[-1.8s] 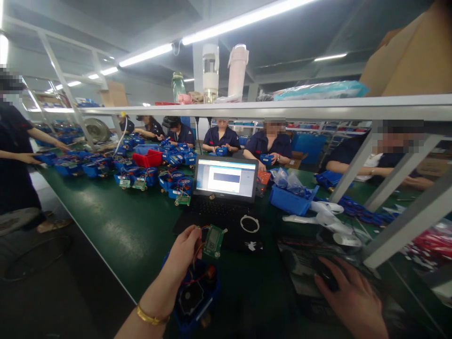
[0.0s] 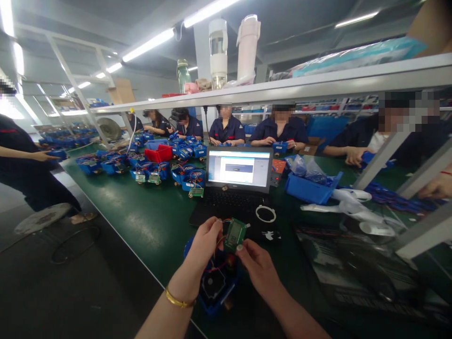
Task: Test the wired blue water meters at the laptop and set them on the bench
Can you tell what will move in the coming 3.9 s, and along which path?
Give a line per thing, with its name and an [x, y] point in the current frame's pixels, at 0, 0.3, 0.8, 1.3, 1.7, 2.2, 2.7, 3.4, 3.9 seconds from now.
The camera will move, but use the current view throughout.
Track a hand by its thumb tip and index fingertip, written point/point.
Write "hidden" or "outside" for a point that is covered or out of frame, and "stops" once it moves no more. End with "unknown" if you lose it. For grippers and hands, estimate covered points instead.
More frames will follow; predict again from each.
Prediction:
blue water meter with wired green circuit board: [219, 271] [218, 271] [218, 271] [219, 271] [218, 271] [219, 272] [219, 272] [217, 276] [221, 286]
left hand: [224, 221]/[221, 232] [224, 220]/[220, 231] [224, 220]/[221, 231] [224, 220]/[221, 231] [224, 220]/[221, 231] [225, 221]/[221, 231] [224, 221]/[221, 231] [215, 219]/[217, 236] [211, 236]/[211, 248]
right hand: [237, 244]/[235, 256] [237, 244]/[235, 257] [237, 244]/[235, 256] [237, 244]/[236, 257] [237, 245]/[236, 257] [237, 245]/[237, 258] [237, 244]/[237, 258] [250, 240]/[238, 258] [241, 242]/[233, 255]

